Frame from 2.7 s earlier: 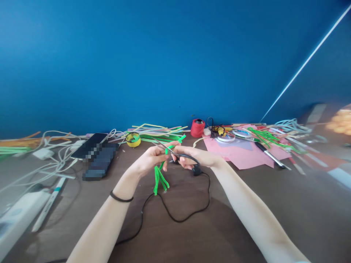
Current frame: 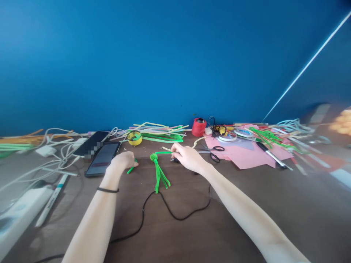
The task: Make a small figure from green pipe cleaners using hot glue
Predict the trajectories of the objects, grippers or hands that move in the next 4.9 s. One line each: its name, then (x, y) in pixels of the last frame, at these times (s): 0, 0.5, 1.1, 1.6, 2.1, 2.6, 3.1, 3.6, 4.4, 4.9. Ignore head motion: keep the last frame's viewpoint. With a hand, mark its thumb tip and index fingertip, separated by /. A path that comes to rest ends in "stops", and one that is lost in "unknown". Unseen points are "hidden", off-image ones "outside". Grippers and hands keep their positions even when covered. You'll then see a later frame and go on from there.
green pipe cleaner figure: (158, 170) (158, 170) (158, 170) (158, 170) (158, 174) (157, 170) (156, 171) (156, 168) (158, 151) (161, 147)
short green pipe cleaner piece: (163, 153) (165, 154) (166, 157) (154, 166) (147, 170) (155, 165) (148, 167) (152, 160) (161, 147) (160, 144)
short green pipe cleaner piece: hidden (146, 162) (144, 160) (130, 165) (109, 173) stops
right hand: (174, 154)/(171, 153) (174, 155)/(172, 156) (175, 159)/(167, 158) (161, 165)/(157, 165) (158, 162)/(154, 164) (178, 142)/(175, 145) (160, 165)/(160, 166) (160, 160)/(159, 163) (160, 146)/(157, 146) (163, 142)/(163, 144)

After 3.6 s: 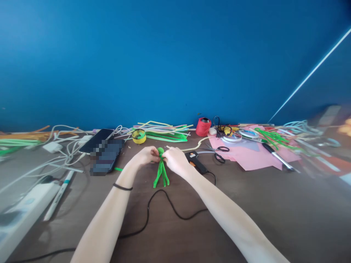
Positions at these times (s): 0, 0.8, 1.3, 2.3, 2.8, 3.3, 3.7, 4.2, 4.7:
green pipe cleaner figure: (162, 166) (166, 149) (168, 145) (161, 137) (170, 144) (178, 155) (175, 158) (149, 140) (158, 139)
short green pipe cleaner piece: (160, 158) (170, 145) (169, 142) (167, 135) (175, 140) (182, 130) (184, 127) (161, 161) (153, 169)
left hand: (163, 161)/(158, 156) (165, 144)/(161, 141) (167, 141)/(168, 138) (161, 134)/(159, 129) (170, 140)/(167, 136) (163, 144)/(164, 145) (178, 151)/(173, 155) (155, 135)/(154, 137) (157, 135)/(162, 134)
right hand: (165, 159)/(164, 161) (167, 144)/(163, 144) (170, 140)/(169, 143) (189, 132)/(189, 135) (175, 144)/(177, 147) (189, 134)/(188, 139) (192, 131)/(189, 136) (166, 161)/(169, 163) (192, 164)/(200, 160)

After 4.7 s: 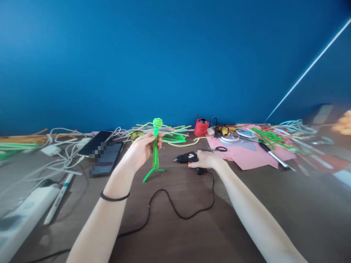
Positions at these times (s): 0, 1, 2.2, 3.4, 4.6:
green pipe cleaner figure: (156, 142) (155, 139) (164, 142) (164, 142) (160, 139)
black hot glue gun: (190, 159) (196, 133) (186, 139) (186, 139) (184, 153)
left hand: (156, 138)/(161, 136) (161, 136)/(159, 138) (169, 141)/(166, 139) (169, 141)/(166, 140) (164, 138)/(160, 138)
right hand: (190, 165)/(198, 161) (193, 144)/(190, 140) (183, 144)/(185, 150) (183, 144)/(189, 149) (183, 154)/(188, 160)

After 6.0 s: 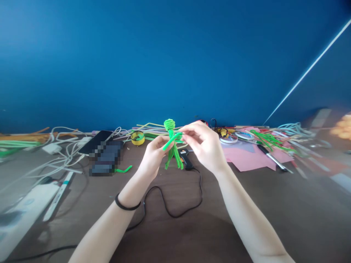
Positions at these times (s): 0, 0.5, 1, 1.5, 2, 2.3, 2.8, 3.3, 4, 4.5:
green pipe cleaner figure: (172, 143) (172, 142) (166, 139) (165, 142) (166, 143) (166, 144) (169, 142) (169, 141) (171, 142) (172, 143)
left hand: (176, 142)/(174, 142) (175, 141)/(174, 141) (170, 137)/(167, 137) (174, 141)/(166, 139) (176, 143)/(167, 141) (176, 142)/(167, 141) (177, 141)/(172, 140) (177, 142)/(173, 140) (177, 145)/(173, 142) (179, 145)/(176, 143)
right hand: (186, 135)/(181, 134) (179, 139)/(179, 139) (184, 136)/(176, 132) (180, 138)/(175, 136) (179, 141)/(176, 145) (178, 141)/(176, 145) (178, 138)/(175, 139) (177, 138)/(175, 140) (178, 139)/(175, 143) (179, 138)/(176, 143)

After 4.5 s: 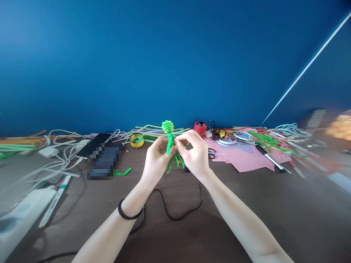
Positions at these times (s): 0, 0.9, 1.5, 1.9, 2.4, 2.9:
green pipe cleaner figure: (172, 145) (174, 146) (171, 146) (175, 149) (178, 152) (177, 153)
short green pipe cleaner piece: (169, 144) (171, 142) (171, 136) (175, 141) (175, 144) (177, 144)
left hand: (179, 147)/(176, 145) (167, 138)/(178, 140) (173, 140)/(176, 141) (177, 144)/(180, 143) (179, 147)/(180, 144) (179, 147)/(176, 149)
right hand: (179, 140)/(176, 145) (180, 140)/(176, 146) (178, 140)/(174, 140) (181, 145)/(175, 122) (183, 148)/(174, 128) (181, 150)/(173, 129)

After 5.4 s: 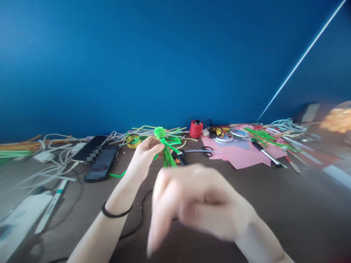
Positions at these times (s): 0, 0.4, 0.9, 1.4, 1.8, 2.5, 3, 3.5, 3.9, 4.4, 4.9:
green pipe cleaner figure: (165, 148) (166, 152) (168, 159) (169, 159) (170, 159) (172, 167) (171, 167) (171, 157) stops
short green pipe cleaner piece: (162, 144) (164, 144) (165, 149) (166, 151) (167, 151) (168, 158) (167, 159) (168, 149) stops
left hand: (167, 145)/(161, 146) (167, 145)/(163, 147) (168, 151)/(169, 152) (169, 152)/(170, 151) (170, 153)/(169, 153) (174, 162)/(172, 163) (172, 162)/(170, 164) (171, 154)/(170, 153) (170, 155)/(170, 153) (169, 153)/(167, 154) (171, 150)/(167, 153)
right hand: (172, 192)/(158, 222) (171, 151)/(168, 144) (178, 147)/(171, 152) (177, 151)/(173, 151) (172, 156)/(170, 141) (176, 158)/(162, 143) (176, 160)/(163, 139) (171, 153)/(174, 154) (171, 152)/(172, 154) (173, 151)/(174, 152) (171, 150)/(172, 151)

